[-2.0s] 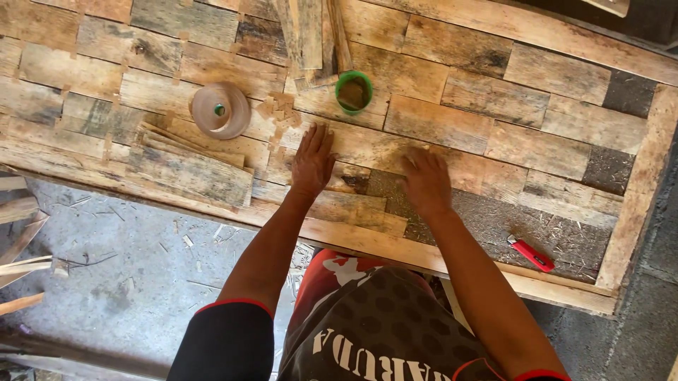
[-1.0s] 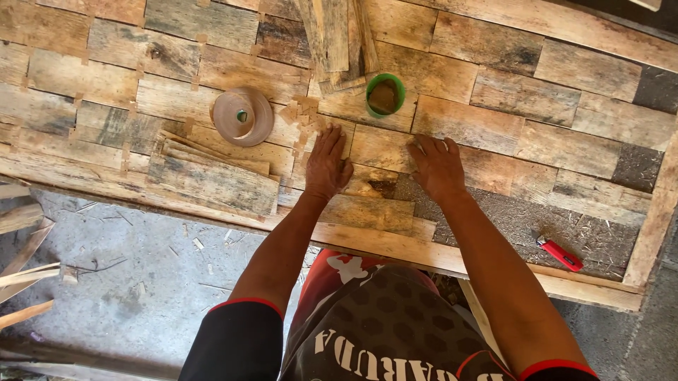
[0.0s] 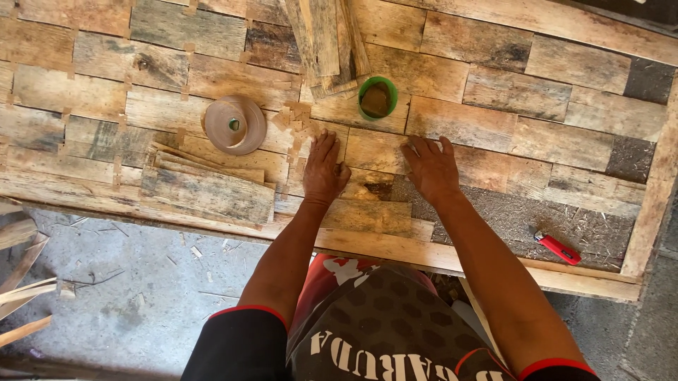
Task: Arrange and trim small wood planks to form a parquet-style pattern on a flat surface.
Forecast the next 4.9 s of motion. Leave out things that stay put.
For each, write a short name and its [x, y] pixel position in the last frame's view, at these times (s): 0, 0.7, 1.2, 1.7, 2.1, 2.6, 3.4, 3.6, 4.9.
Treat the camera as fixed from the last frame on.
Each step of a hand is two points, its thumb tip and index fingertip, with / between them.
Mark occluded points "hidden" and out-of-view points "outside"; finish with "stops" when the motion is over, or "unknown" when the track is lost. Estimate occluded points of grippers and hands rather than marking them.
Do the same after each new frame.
red utility knife: [557, 248] [557, 248] [557, 248] [557, 248] [546, 242] [539, 245] stops
left hand: [341, 161]/[337, 139] [341, 161]/[338, 141] [348, 161]/[341, 139] [432, 193]/[442, 174] [435, 175]/[435, 165] [441, 177]/[436, 164] [439, 176]/[432, 163] [439, 178]/[436, 171] [447, 175]/[445, 170]
right hand: [410, 176]/[405, 145] [422, 189]/[424, 168] [467, 205]/[478, 186] [498, 237]/[513, 223] [546, 249]/[563, 236] [575, 225]/[590, 210] [579, 228]/[595, 214] [573, 227]/[588, 211] [536, 215]/[553, 193]

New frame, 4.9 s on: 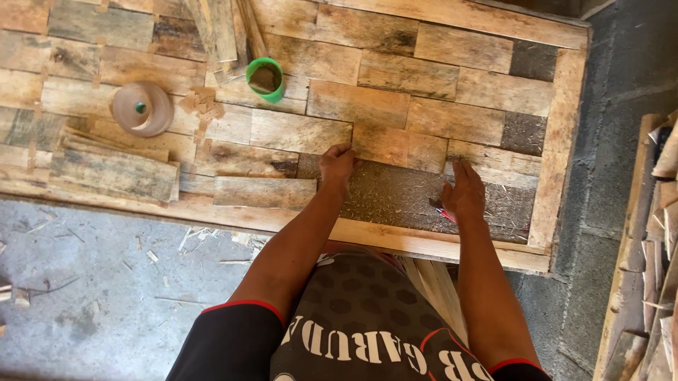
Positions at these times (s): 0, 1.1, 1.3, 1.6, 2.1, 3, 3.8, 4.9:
orange-brown wood plank: [399, 148] [265, 168] [261, 165] [253, 166] [242, 174] stops
pale wood plank with gray-stained side: [114, 173] [114, 173] [114, 173] [117, 166] [16, 153] [398, 156] [400, 152] [395, 149]
left hand: [354, 150]/[354, 146] [188, 181]/[185, 174] [172, 187]/[137, 174] [163, 187]/[150, 178] outside [326, 157]/[327, 149] [338, 173]/[346, 157] [338, 173]/[349, 154]
right hand: [444, 185]/[457, 162] [304, 172]/[305, 175] [299, 173]/[299, 176] [288, 175]/[293, 180] [299, 181]/[306, 163] [435, 172]/[445, 162] [435, 162]/[449, 155] [429, 167]/[445, 154]

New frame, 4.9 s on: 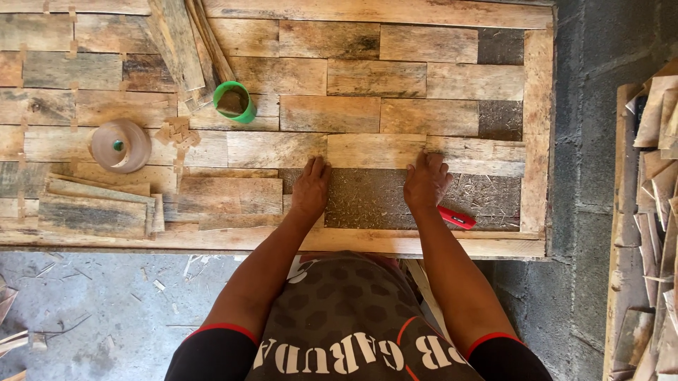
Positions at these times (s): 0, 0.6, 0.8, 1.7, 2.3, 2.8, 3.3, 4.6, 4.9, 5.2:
left hand: [319, 183]/[327, 163] [320, 183]/[329, 163] [319, 185]/[330, 161] [318, 183]/[331, 161] [303, 184]/[301, 165] [253, 165]/[232, 146] [244, 174]/[222, 149] [309, 196]/[307, 176] stops
right hand: [409, 166]/[424, 151] [454, 169]/[461, 144] [465, 168]/[464, 144] [484, 170]/[464, 147] [452, 199]/[460, 178] [399, 223]/[405, 201] [374, 218]/[380, 194] [375, 157]/[367, 134] [377, 157]/[368, 135] [371, 151]/[369, 138]

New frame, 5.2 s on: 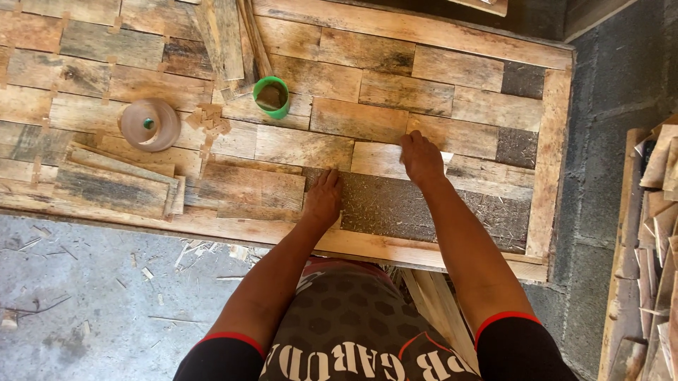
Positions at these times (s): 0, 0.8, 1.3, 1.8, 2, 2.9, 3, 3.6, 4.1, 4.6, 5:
red utility knife: [468, 229] [468, 229] [463, 223] [464, 207] [436, 195] [418, 175] [418, 175] [418, 174] [417, 174] [417, 181] [417, 191]
pale wood plank with gray-stained side: [395, 161] [381, 174] [367, 170] [368, 167] [364, 169] stops
left hand: [338, 197]/[339, 175] [341, 175]/[338, 172] [335, 170]/[322, 155] [394, 191]/[406, 172] [400, 184]/[412, 167] [407, 186]/[411, 165] stops
right hand: [404, 158]/[404, 145] [387, 191]/[387, 194] [471, 233]/[477, 215] [464, 219]/[470, 213] [433, 209]/[435, 199] [419, 200]/[424, 172] [418, 198]/[425, 171] [418, 201]/[424, 171] [417, 200]/[422, 172] [418, 210]/[422, 181] [419, 219]/[424, 188]

